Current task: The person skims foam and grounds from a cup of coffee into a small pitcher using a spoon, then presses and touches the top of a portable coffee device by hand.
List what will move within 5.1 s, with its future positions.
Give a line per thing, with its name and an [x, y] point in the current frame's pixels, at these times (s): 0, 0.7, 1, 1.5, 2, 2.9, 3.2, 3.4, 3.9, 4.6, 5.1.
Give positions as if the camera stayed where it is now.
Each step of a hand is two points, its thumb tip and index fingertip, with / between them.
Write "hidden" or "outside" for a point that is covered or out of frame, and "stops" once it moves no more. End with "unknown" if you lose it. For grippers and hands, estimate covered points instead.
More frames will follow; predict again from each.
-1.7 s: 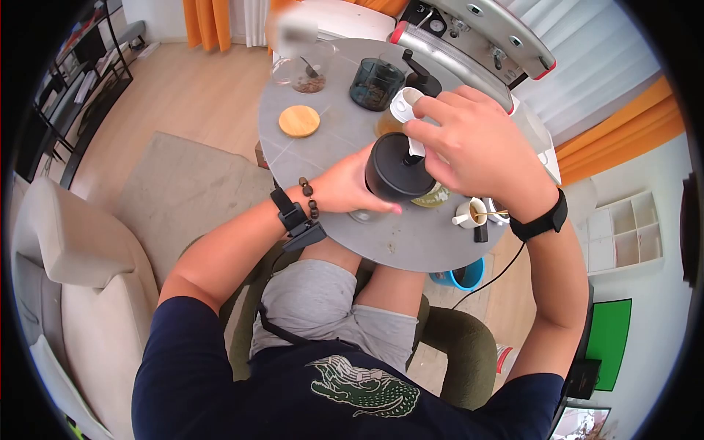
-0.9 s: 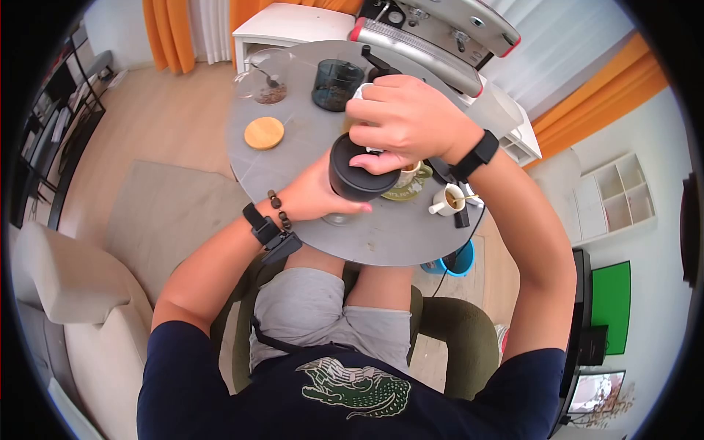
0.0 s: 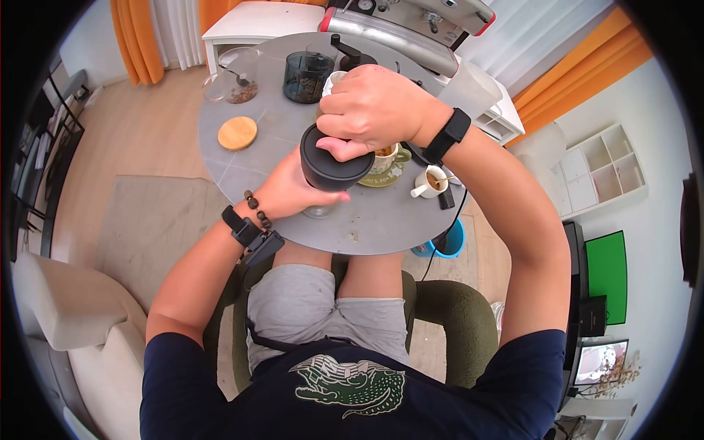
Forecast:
right hand: [327, 141]/[347, 122] [325, 138]/[350, 126] [323, 142]/[345, 129] [318, 144]/[356, 126] [322, 147]/[354, 126] [316, 129]/[346, 133] [315, 126]/[349, 133] [315, 125]/[352, 135] [328, 159]/[354, 137] [350, 155]/[339, 119] [336, 144]/[326, 105]

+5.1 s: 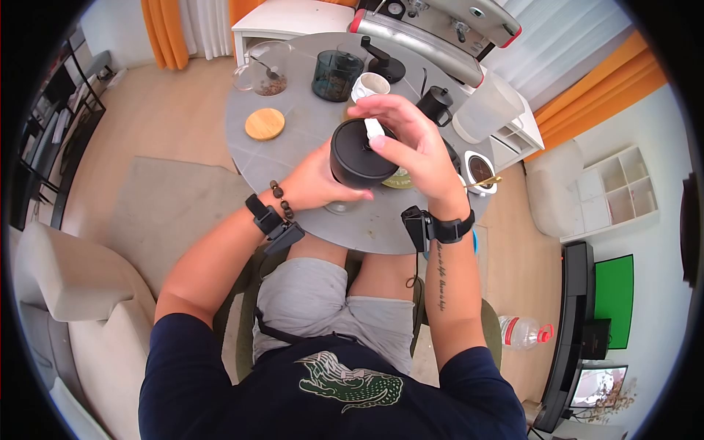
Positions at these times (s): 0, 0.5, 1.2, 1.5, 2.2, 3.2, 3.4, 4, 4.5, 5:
small white knob piece of the coffee grinder: [374, 129] [376, 129] [385, 126] [385, 130] stops
right hand: [366, 142]/[359, 103] [384, 134]/[368, 107] [371, 137]/[387, 111] [372, 144]/[384, 127] [364, 138]/[395, 141] [400, 130]/[366, 127] [399, 132]/[366, 129] [397, 135]/[356, 127] [398, 145]/[363, 140] [385, 149]/[363, 138]

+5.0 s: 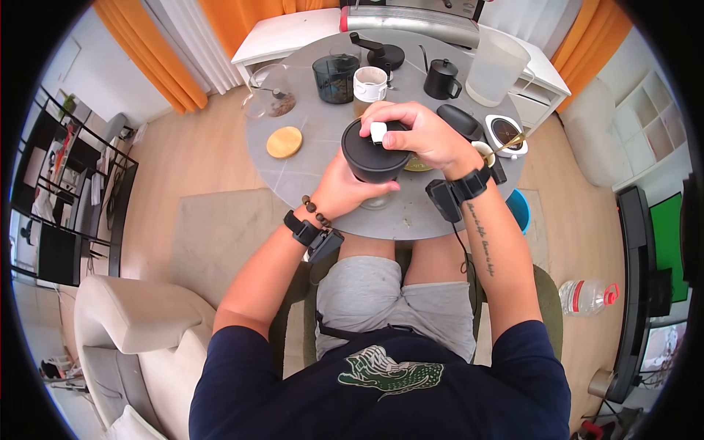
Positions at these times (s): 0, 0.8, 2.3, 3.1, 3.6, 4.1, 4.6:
small white knob piece of the coffee grinder: [378, 132] [372, 124] [366, 124] [367, 122] [369, 121] [371, 113] [376, 114]
left hand: [394, 190]/[376, 130] [396, 184]/[379, 130] [388, 183]/[380, 149] [394, 183]/[381, 143] [394, 181]/[382, 140] [399, 177]/[383, 133] [400, 181]/[385, 139]
right hand: [381, 147]/[364, 141] [358, 135]/[391, 129] [365, 131]/[390, 131] [360, 128]/[388, 130] [360, 128]/[387, 133] [364, 114]/[388, 128] [367, 123]/[365, 108]

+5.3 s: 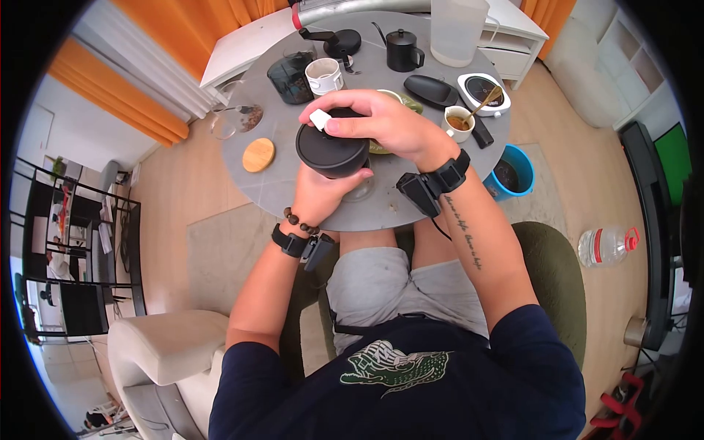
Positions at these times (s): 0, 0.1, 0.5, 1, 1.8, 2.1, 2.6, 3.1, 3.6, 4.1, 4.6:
small white knob piece of the coffee grinder: [320, 119] [320, 119] [319, 117] [319, 132] stops
left hand: [369, 175]/[347, 136] [369, 174]/[347, 135] [368, 171]/[342, 127] [365, 172]/[330, 120] [369, 176]/[334, 121] [369, 187]/[336, 127] [322, 135]/[321, 97] [316, 132]/[325, 109] [324, 136]/[330, 105] [324, 141]/[321, 118] [336, 139]/[326, 121]
right hand: [323, 129]/[302, 123] [322, 128]/[302, 124] [312, 141]/[298, 119] [318, 142]/[307, 131] [344, 163]/[326, 115] [397, 206]/[368, 147] [470, 129]/[409, 111] [409, 222]/[386, 151] [407, 219]/[383, 155] [415, 231]/[378, 169] [417, 228]/[387, 164]

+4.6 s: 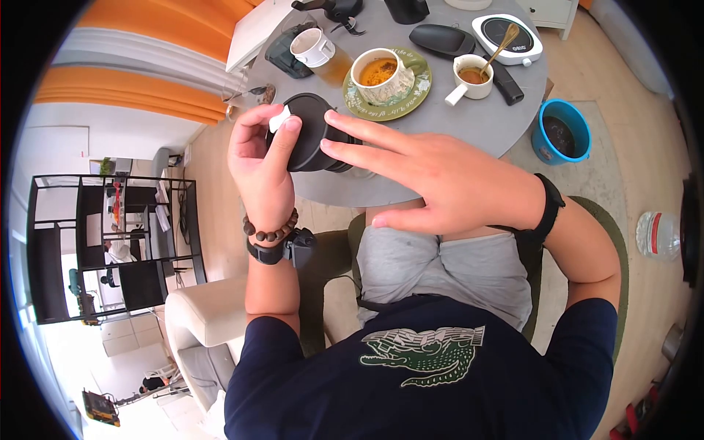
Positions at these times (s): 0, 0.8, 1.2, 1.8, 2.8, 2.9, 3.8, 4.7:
small white knob piece of the coffee grinder: [278, 119] [283, 114] [283, 115] [296, 129] [294, 130] [292, 132] [295, 123] [296, 116]
left hand: [291, 124]/[278, 108] [300, 121]/[294, 100] [309, 123]/[293, 102] [310, 139]/[306, 117] [312, 130]/[301, 111] [311, 130]/[301, 109] [291, 138]/[297, 100] [268, 136]/[289, 91]
right hand: [390, 216]/[330, 148] [396, 214]/[330, 148] [394, 218]/[326, 153] [405, 225]/[333, 170] [402, 202]/[332, 157] [400, 201]/[332, 157] [408, 211]/[332, 160] [409, 208]/[333, 162]

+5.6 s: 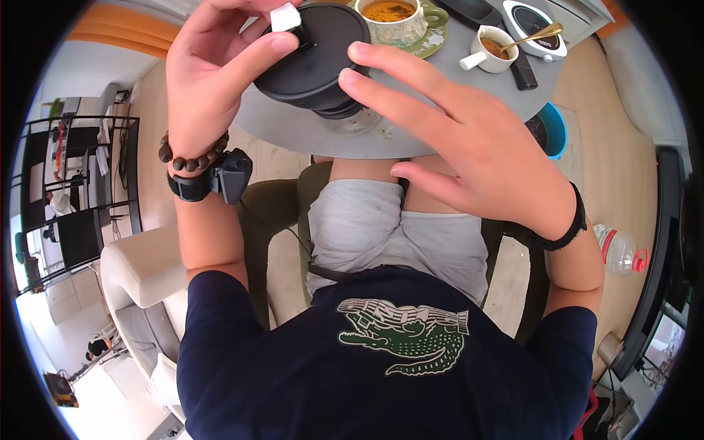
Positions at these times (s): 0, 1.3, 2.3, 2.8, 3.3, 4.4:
small white knob piece of the coffee grinder: [285, 18] hidden [284, 28] [272, 29] [256, 43] [289, 23]
left hand: [248, 35]/outside [296, 44]/outside [217, 49]/[247, 6] [233, 38]/outside [234, 58]/outside [314, 26]/[280, 1]

